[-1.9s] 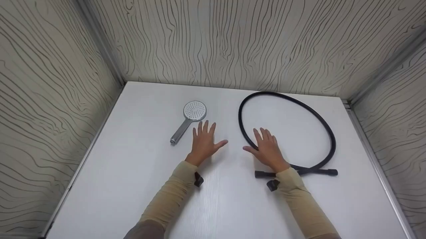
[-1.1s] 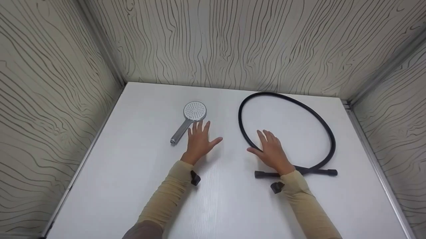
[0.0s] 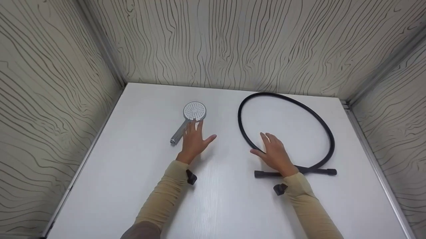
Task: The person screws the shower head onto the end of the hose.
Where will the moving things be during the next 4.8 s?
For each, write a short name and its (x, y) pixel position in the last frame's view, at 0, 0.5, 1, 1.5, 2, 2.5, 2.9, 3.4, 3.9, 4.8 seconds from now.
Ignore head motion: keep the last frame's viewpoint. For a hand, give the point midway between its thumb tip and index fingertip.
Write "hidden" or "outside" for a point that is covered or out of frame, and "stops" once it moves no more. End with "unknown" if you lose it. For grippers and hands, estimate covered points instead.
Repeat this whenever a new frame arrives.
left hand: (214, 133) (211, 134) (208, 134) (206, 134) (203, 134) (199, 136) (195, 137) (193, 138) (192, 138) (189, 138)
right hand: (261, 148) (264, 149) (266, 150) (267, 151) (267, 154) (268, 155) stops

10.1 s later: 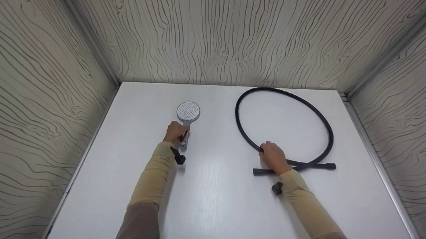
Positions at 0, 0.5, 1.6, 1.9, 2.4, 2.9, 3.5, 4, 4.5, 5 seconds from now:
left hand: (191, 136) (194, 135) (195, 135) (196, 134) (196, 135) (198, 137) stops
right hand: (266, 157) (266, 157) (265, 156) (265, 157) (265, 156) (265, 157) (266, 158) (268, 157) (273, 158) (268, 177)

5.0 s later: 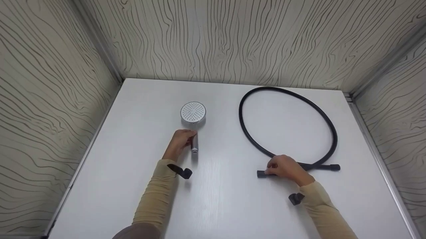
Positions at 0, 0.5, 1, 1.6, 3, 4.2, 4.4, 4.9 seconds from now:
right hand: (271, 176) (272, 181) (273, 179) (272, 176) (268, 166) (267, 153) (267, 153) (264, 151)

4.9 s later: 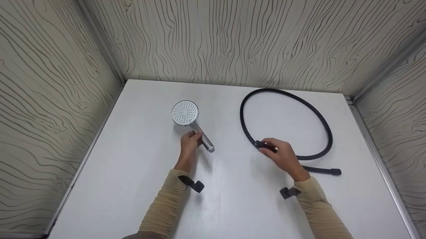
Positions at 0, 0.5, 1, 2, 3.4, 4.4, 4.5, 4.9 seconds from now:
chrome handheld shower head: (192, 122) (195, 122) (196, 123) (199, 123) (200, 125) (202, 125) stops
left hand: (205, 136) (209, 137) (210, 138) (212, 139) (215, 139) (216, 141) stops

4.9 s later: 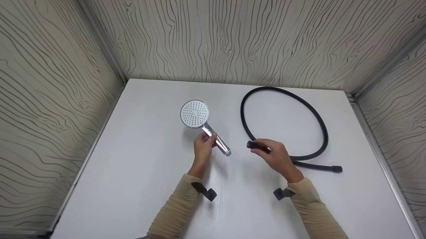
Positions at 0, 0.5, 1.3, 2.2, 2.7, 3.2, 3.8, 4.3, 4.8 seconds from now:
chrome handheld shower head: (204, 123) (205, 123) (201, 123) (202, 125) (201, 124) (199, 126) (197, 126) (197, 130) (199, 130)
right hand: (257, 153) (255, 154) (250, 156) (248, 152) (244, 155) stops

